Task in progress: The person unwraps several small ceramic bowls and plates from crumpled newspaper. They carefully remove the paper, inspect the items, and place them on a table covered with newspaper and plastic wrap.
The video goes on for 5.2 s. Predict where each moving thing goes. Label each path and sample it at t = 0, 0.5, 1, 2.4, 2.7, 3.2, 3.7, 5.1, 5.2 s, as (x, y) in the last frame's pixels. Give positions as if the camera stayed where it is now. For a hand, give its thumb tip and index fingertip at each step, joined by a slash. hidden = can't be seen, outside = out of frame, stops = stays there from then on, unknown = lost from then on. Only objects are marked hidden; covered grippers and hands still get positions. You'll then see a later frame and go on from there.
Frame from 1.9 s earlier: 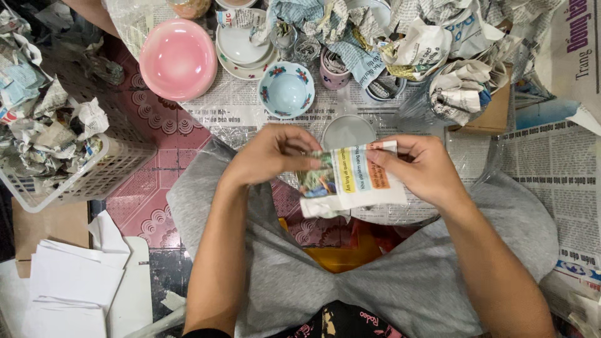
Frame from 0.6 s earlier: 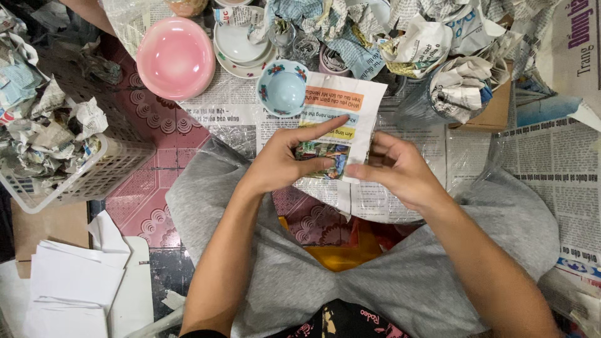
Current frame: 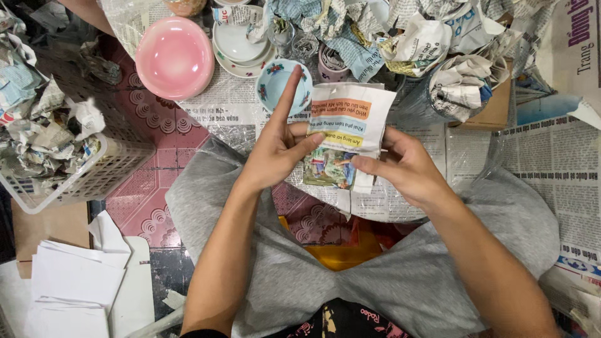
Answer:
colorful printed newspaper piece: (346, 134) (360, 169) (346, 174) (344, 182) (347, 180) (356, 147) (346, 165) (366, 136) (372, 132)
left hand: (319, 140)/(294, 73) (324, 173)/(339, 155) (328, 154)/(345, 140) (336, 173)/(340, 170) (331, 186)/(343, 180) (330, 155)/(339, 122) (330, 160)/(337, 157) (347, 138)/(350, 127) (354, 132)/(358, 117)
right hand: (359, 163)/(357, 137) (366, 163)/(360, 149) (368, 169)/(352, 153) (355, 185)/(352, 158) (356, 171)/(359, 137) (368, 160)/(364, 137) (373, 161)/(354, 160) (370, 150)/(373, 126) (372, 143)/(374, 124)

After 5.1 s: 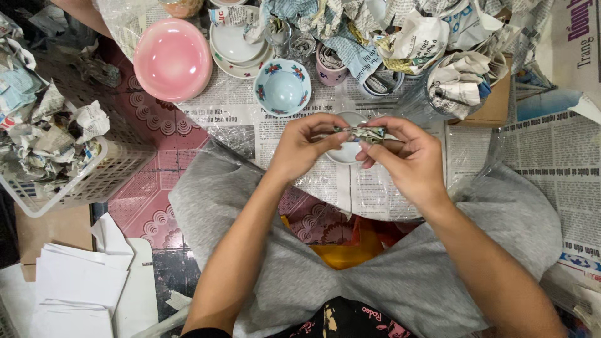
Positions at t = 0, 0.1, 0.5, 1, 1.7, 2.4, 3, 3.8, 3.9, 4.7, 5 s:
colorful printed newspaper piece: (362, 134) (369, 131) (377, 102) (379, 93) (372, 102) hidden hidden hidden hidden (380, 74) (380, 74)
crumpled light blue newspaper sheet: (314, 20) (314, 20) (314, 20) (314, 20) (314, 20) (314, 20) (314, 20) outside outside (351, 140) (329, 138)
left hand: (344, 137)/(347, 126) (350, 131)/(355, 116) (350, 133)/(355, 116) (356, 141)/(357, 127) (353, 150)/(355, 127) (349, 170)/(357, 142) (332, 139)/(334, 138) (344, 137)/(345, 126) (339, 130)/(341, 118) (352, 130)/(364, 108) (317, 123)/(326, 103)
right hand: (367, 148)/(370, 124) (369, 141)/(370, 122) (376, 116)/(382, 97) (375, 115)/(387, 90) (370, 121)/(376, 95) (370, 109)/(376, 84) (350, 104)/(351, 75) (338, 29)/(324, 5) (342, 23)/outside (356, 155)/(355, 131) (335, 171)/(335, 131)

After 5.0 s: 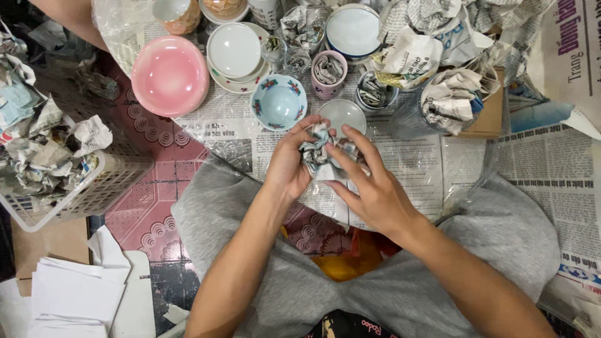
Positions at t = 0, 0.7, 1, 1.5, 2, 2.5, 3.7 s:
crumpled light blue newspaper sheet: (326, 152) (340, 164) (349, 161) (336, 152) (330, 149) hidden hidden
left hand: (314, 138)/(322, 118) (340, 131)/(359, 131) (358, 149)/(369, 135) (315, 120)/(346, 123) (310, 115)/(350, 121) (318, 115)/(355, 124) (352, 147)/(348, 130)
right hand: (331, 186)/(331, 147) (355, 184)/(341, 164) (364, 178)/(354, 160) (335, 186)/(327, 160) (347, 170)/(329, 155) (448, 13)/(438, 2) (375, 12)/outside

